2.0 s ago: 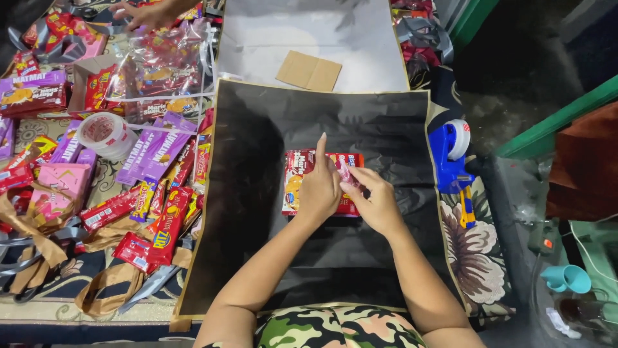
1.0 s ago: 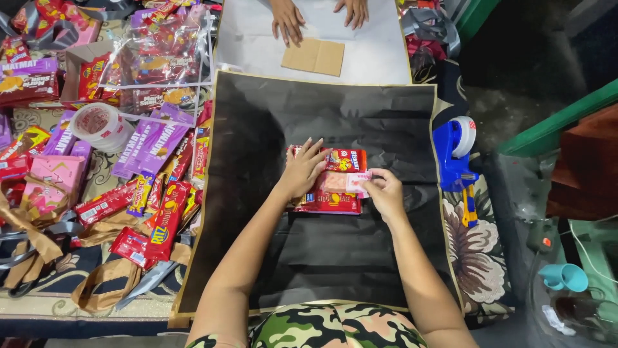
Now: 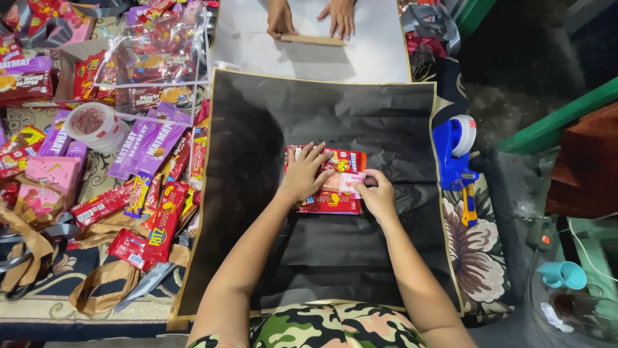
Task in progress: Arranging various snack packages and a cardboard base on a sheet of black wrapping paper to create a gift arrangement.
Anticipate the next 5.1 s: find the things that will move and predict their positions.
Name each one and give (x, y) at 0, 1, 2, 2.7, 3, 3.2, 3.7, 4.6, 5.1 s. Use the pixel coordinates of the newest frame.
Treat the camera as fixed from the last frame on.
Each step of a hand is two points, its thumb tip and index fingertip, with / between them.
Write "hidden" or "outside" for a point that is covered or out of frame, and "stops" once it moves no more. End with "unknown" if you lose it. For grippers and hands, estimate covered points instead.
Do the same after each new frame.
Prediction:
dark red Marie Susu biscuit packet: (294, 172) (294, 172) (294, 172) (303, 178) (304, 178) (304, 177) (297, 172) stops
orange-red Biskuat packet: (346, 161) (346, 161) (346, 161) (338, 160) (335, 158) (333, 158) (342, 158) stops
left hand: (331, 171)/(333, 154) (334, 171)/(332, 152) (352, 162)/(350, 149) (301, 151)/(293, 139) (307, 155)/(299, 143) (307, 154)/(298, 142) (259, 143)/(244, 124) (142, 195)/(125, 190) (148, 196)/(134, 191)
right hand: (354, 186)/(364, 173) (353, 183)/(365, 163) (354, 183)/(366, 166) (345, 167)/(354, 147) (332, 169)/(337, 150) (331, 169)/(336, 150) (297, 163)/(300, 141) (156, 189)/(151, 186) (150, 185)/(157, 180)

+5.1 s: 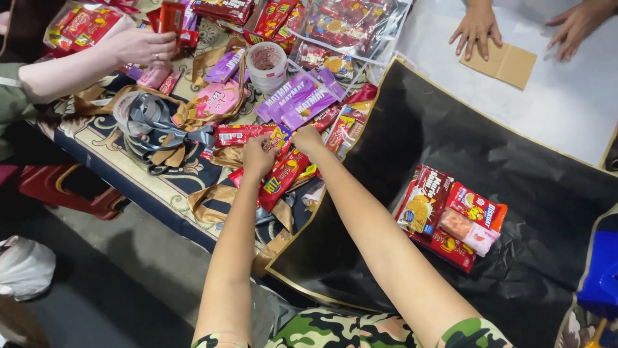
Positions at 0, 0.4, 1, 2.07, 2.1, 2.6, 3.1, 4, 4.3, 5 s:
purple and yellow JellyGum packet: (278, 138) (271, 138) (267, 143) (492, 248) (494, 252) (486, 270) (469, 261) (492, 280) (501, 281) (493, 277)
red and yellow JellyGum packet: hidden hidden (272, 147) hidden hidden (452, 215) (463, 237) (470, 260) (476, 264) (467, 261)
left hand: (279, 149)/(269, 139) (279, 147)/(271, 139) (258, 149)/(256, 143) (454, 245)/(462, 224) (456, 248)/(465, 227) (437, 214)/(442, 195) (449, 235)/(454, 218) (436, 229)/(442, 212) (454, 258)/(462, 242) (454, 228)/(448, 207)
right hand: (290, 143)/(294, 140) (278, 136)/(284, 131) (279, 130)/(285, 119) (508, 254)/(501, 246) (511, 258)/(504, 250) (497, 276)/(496, 275) (476, 269)/(494, 271) (470, 276)/(480, 261) (477, 277)/(493, 265) (480, 276)/(492, 273)

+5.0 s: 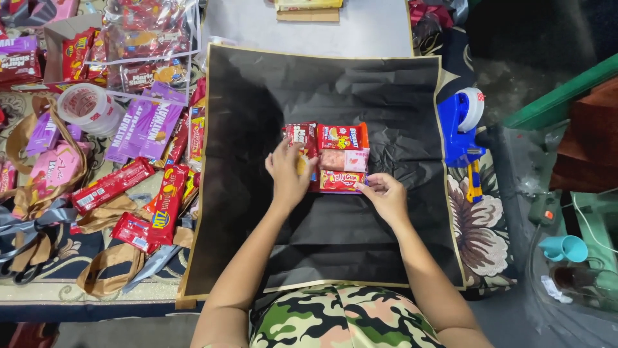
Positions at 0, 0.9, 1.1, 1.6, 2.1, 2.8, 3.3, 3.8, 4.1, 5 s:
left hand: (316, 161)/(304, 146) (307, 156)/(291, 136) (305, 154)/(291, 135) (300, 149)/(285, 128) (301, 151)/(285, 133) (295, 139)/(281, 126) (278, 129)/(286, 128) (288, 132)/(293, 126) (289, 135)/(285, 127) (305, 140)/(286, 123)
right hand: (360, 187)/(368, 179) (358, 186)/(370, 175) (359, 184)/(372, 173) (368, 162)/(375, 149) (352, 147)/(361, 130) (354, 140)/(370, 121) (300, 126)/(302, 123) (305, 127)/(301, 121) (305, 127)/(302, 120) (349, 130)/(352, 125)

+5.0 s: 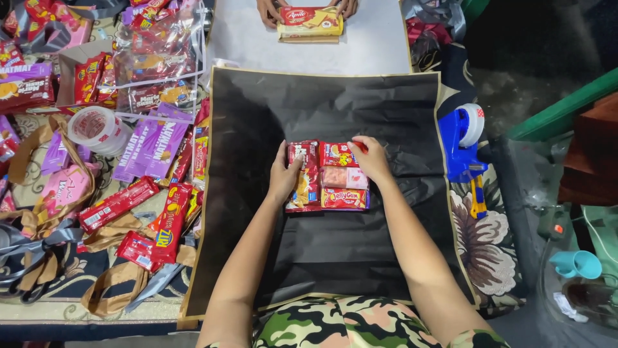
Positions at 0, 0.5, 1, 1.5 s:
left hand: (305, 157)/(287, 141) (307, 159)/(288, 141) (298, 153)/(280, 140) (358, 173)/(356, 150)
right hand: (349, 146)/(352, 140) (351, 149)/(350, 140) (369, 140)/(368, 133) (427, 158)/(427, 153)

